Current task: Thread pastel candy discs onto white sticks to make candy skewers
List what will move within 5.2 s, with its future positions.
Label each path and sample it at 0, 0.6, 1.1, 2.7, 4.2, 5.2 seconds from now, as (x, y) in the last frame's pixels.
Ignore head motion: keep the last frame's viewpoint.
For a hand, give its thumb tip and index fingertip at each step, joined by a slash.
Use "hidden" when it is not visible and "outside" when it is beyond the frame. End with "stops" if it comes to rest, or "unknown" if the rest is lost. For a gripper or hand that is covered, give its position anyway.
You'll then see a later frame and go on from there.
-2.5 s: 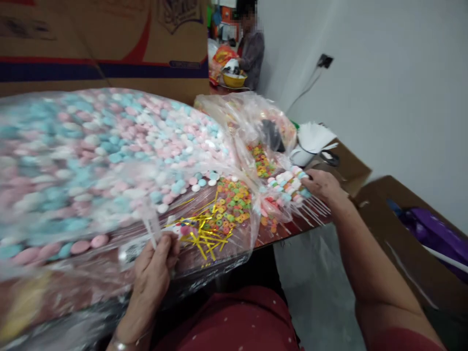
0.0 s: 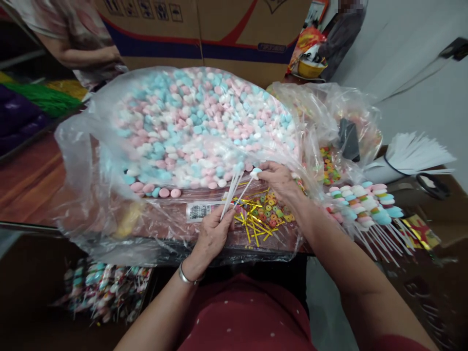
bunch of white sticks: (230, 195) (236, 194) (235, 195) (227, 193) (240, 197) (234, 197)
pastel candy skewer: (246, 187) (250, 189) (248, 188) (236, 197) (244, 201) (241, 200)
right hand: (254, 174)/(254, 171) (260, 176)/(261, 173) (254, 181)/(249, 175) (271, 181)/(271, 184) (265, 186)/(254, 184) (265, 180)/(256, 177)

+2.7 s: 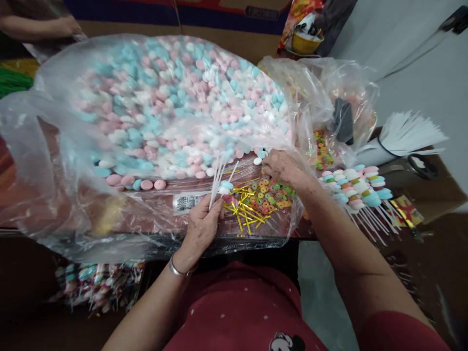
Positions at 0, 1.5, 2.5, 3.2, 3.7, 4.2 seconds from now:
bunch of white sticks: (216, 182) (231, 185) (224, 185) (221, 183) (225, 182) (230, 183)
left hand: (222, 200)/(223, 210) (229, 203)/(233, 206) (226, 202)/(227, 213) (225, 202)/(226, 213) (225, 201)/(225, 213) (227, 202)/(232, 207)
right hand: (264, 167)/(265, 171) (256, 173)/(245, 171) (257, 166)/(248, 163) (261, 158)/(257, 161) (260, 168)/(259, 169) (249, 167)/(247, 162)

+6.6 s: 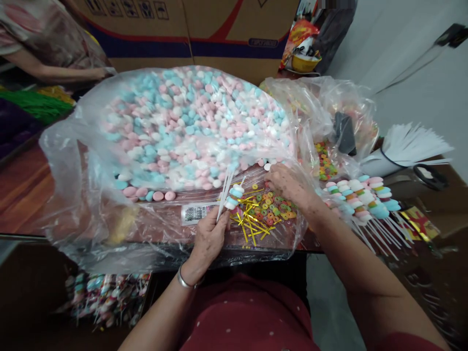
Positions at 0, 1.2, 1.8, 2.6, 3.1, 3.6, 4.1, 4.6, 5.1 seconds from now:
left hand: (227, 212)/(229, 224) (228, 212)/(230, 224) (231, 214)/(236, 218) (232, 213)/(235, 222) (229, 213)/(234, 217) stops
right hand: (267, 182)/(267, 186) (257, 186)/(251, 187) (257, 182)/(253, 179) (250, 189)/(243, 187) (266, 168)/(259, 166) (268, 171)/(259, 169) (260, 171)/(255, 172) (256, 171)/(255, 172) unknown

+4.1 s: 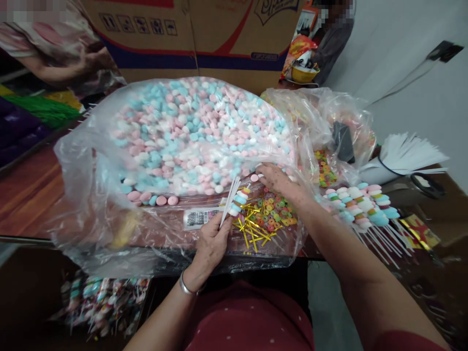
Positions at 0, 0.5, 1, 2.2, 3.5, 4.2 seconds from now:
pink and white candy disc: (261, 175) (257, 177) hidden (255, 185) (247, 195) (247, 186)

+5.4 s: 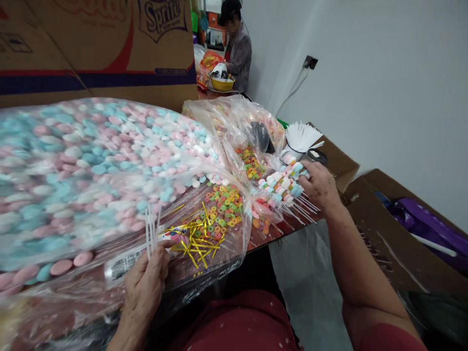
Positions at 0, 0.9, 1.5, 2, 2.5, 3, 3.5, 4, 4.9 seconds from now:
bunch of white sticks: (152, 232) (144, 230) (144, 228) (141, 230) (144, 232) (143, 233) (147, 232) stops
left hand: (166, 244)/(171, 243) (157, 240)/(165, 240) (156, 240)/(166, 245) (157, 239)/(163, 245) (158, 240)/(165, 244) (156, 240)/(164, 245) (158, 242)/(166, 245) (159, 241)/(166, 250) (159, 242)/(166, 251)

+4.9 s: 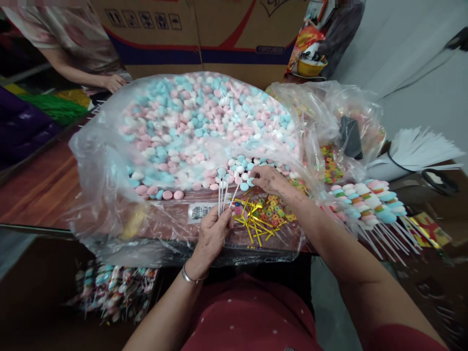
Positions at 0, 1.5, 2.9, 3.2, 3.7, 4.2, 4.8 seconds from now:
bunch of white sticks: (223, 198) (239, 198) (240, 200) (239, 199) (236, 199) stops
left hand: (230, 210)/(232, 220) (238, 212)/(241, 217) (239, 214)/(243, 219) (240, 214)/(244, 219) (238, 212)/(241, 221) (238, 213)/(237, 225) (236, 213)/(240, 217)
right hand: (254, 182)/(250, 182) (258, 189)/(259, 179) (261, 183)/(255, 179) (260, 183)/(252, 177) (258, 182)/(250, 175) (254, 185)/(247, 180) (252, 191)/(244, 184)

